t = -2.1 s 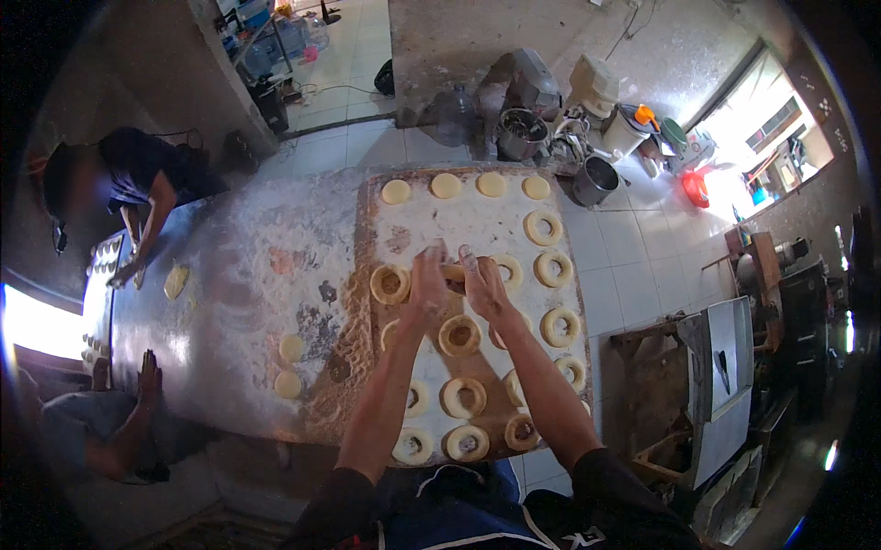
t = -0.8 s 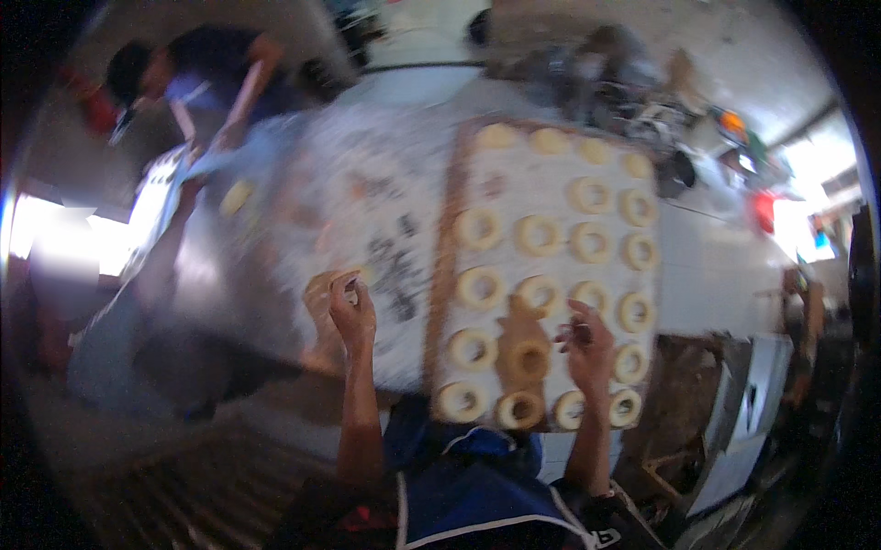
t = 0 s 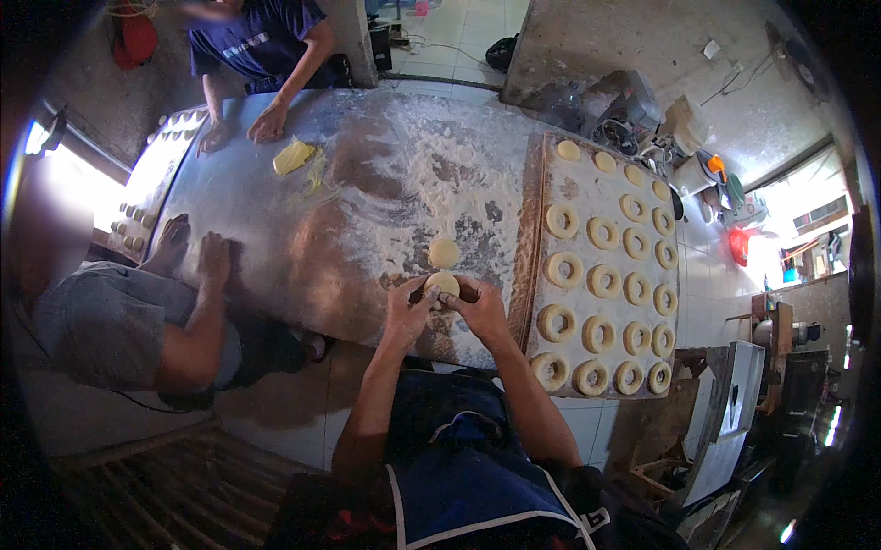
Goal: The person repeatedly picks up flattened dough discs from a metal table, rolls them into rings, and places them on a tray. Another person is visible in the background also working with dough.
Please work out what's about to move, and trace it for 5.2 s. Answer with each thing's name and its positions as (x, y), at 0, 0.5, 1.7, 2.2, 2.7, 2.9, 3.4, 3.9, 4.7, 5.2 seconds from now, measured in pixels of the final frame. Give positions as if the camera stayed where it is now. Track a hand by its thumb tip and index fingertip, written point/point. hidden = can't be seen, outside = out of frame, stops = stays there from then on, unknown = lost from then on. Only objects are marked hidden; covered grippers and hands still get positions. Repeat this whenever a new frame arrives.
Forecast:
pale dough piece: (442, 286) (443, 296) (578, 252) (611, 217) (609, 195) stops
pale dough piece: (443, 253) (443, 253) (443, 253) (443, 253) (443, 253) (443, 253) (443, 253) (461, 279) (472, 287) (522, 277)
left hand: (438, 291)/(434, 278) (436, 296)/(425, 276) (547, 224)/(557, 238) (591, 192)/(594, 209) (586, 180)/(574, 171) (590, 192)/(583, 177) (430, 264)/(422, 248) (452, 286)/(448, 275) (462, 285)/(467, 266) (502, 251)/(507, 264)
right hand: (446, 296)/(447, 281) (447, 304)/(454, 268) (592, 236)/(578, 257) (619, 209)/(610, 228) (618, 203)/(635, 186) (617, 240)/(630, 219) (620, 290)/(620, 275) (470, 287)/(471, 268) (498, 267)/(482, 273) (539, 251)/(528, 275)

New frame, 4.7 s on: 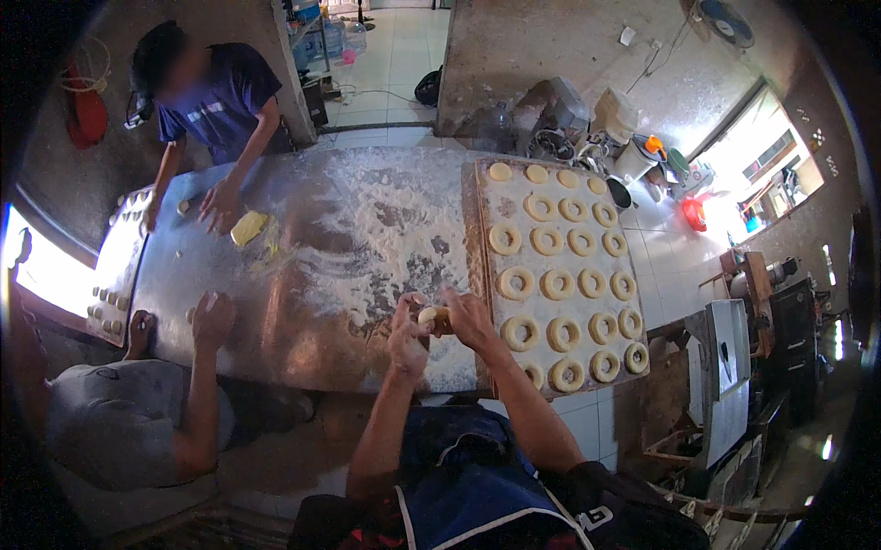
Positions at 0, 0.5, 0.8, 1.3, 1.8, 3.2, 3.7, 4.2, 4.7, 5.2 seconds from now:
pale dough piece: (432, 318) (478, 299) (494, 276) (517, 245) (505, 199) stops
pale dough piece: (500, 172) (500, 172) (500, 172) (500, 172) (500, 172) (368, 274) stops
pale dough piece: (537, 173) (537, 173) (537, 173) (537, 173) (537, 173) (427, 254) (413, 265) (439, 264) (477, 234) (507, 202)
left hand: (422, 318)/(423, 300) (454, 279)/(462, 291) (470, 255)/(480, 264) (496, 227)/(499, 234) (477, 186)/(469, 191) (400, 268)/(386, 260) (415, 266)/(410, 256) (417, 253)/(418, 250) (453, 225)/(463, 238) (483, 187)/(494, 200)
right hand: (451, 294)/(439, 303) (486, 272)/(483, 296) (504, 254)/(495, 282) (525, 221)/(524, 251) (516, 203)/(519, 185) (435, 251)/(440, 242) (424, 272)/(429, 249) (456, 232)/(441, 243) (485, 213)/(482, 241) (513, 185)/(501, 205)

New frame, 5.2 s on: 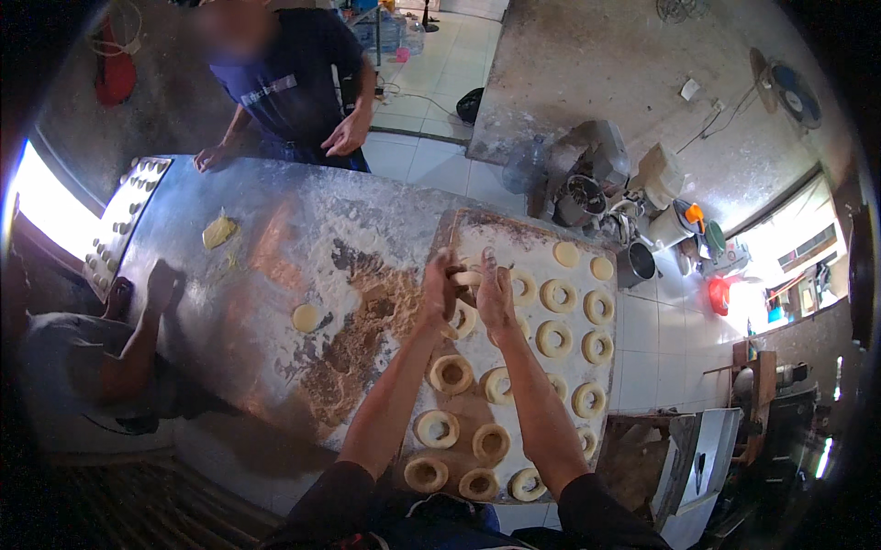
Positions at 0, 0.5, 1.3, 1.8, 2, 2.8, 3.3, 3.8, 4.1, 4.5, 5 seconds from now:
pale dough piece: (467, 278) (486, 266) (479, 234) stops
pale dough piece: (566, 253) (566, 253) (564, 253) (418, 271) (371, 292) (328, 339) (388, 327) (480, 308) (507, 294) (530, 284) (536, 241)
left hand: (447, 251)/(458, 268) (465, 241)/(476, 244) (470, 228)/(465, 215) (343, 350)/(342, 343) (326, 351)/(324, 344) (331, 337)/(331, 314) (368, 304)/(383, 306) (457, 281)/(477, 282) (479, 258)/(493, 271) (519, 252)/(518, 263) (522, 213)/(508, 217)
right hand: (482, 257)/(466, 275) (494, 248)/(494, 271) (557, 252)/(567, 242) (430, 273)/(434, 258) (377, 292)/(385, 280) (342, 326)/(347, 312) (412, 300)/(407, 307) (498, 285)/(481, 305) (529, 271)/(506, 290) (538, 263)/(533, 295) (542, 241)/(552, 237)

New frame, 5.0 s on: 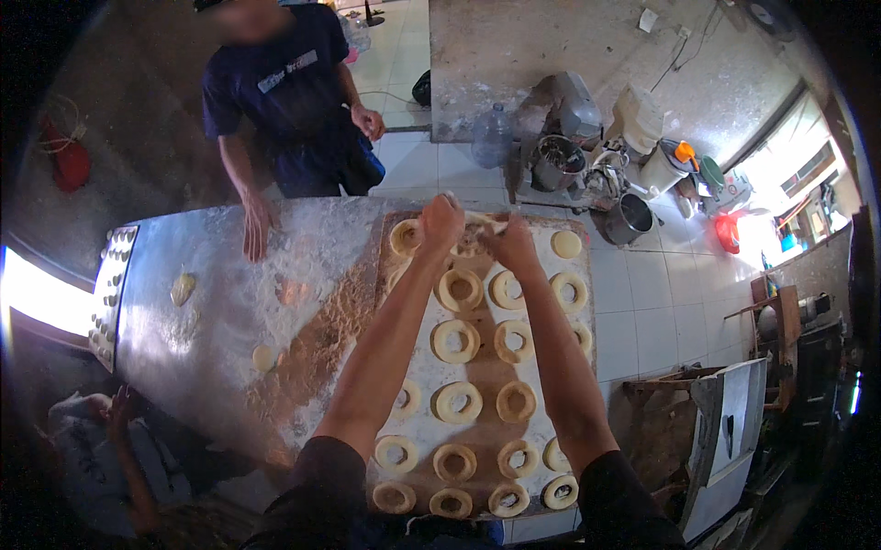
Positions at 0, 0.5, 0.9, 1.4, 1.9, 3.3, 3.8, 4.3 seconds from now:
pale dough piece: (566, 243) (567, 245) (349, 329) (290, 380) (279, 404) (487, 307) (561, 267) (566, 247)
left hand: (459, 201)/(448, 208) (443, 264)/(434, 240) (308, 418)/(304, 410) (295, 378)/(302, 369) (287, 392)/(288, 378) (469, 265)/(478, 281) (541, 228)/(544, 240) (559, 230)/(548, 223)
right hand: (486, 229)/(499, 220) (563, 248)/(570, 242) (369, 329)/(374, 313) (313, 376)/(320, 362) (293, 385)/(299, 369) (506, 278)/(493, 305) (575, 239)/(560, 262) (583, 286)/(603, 271)

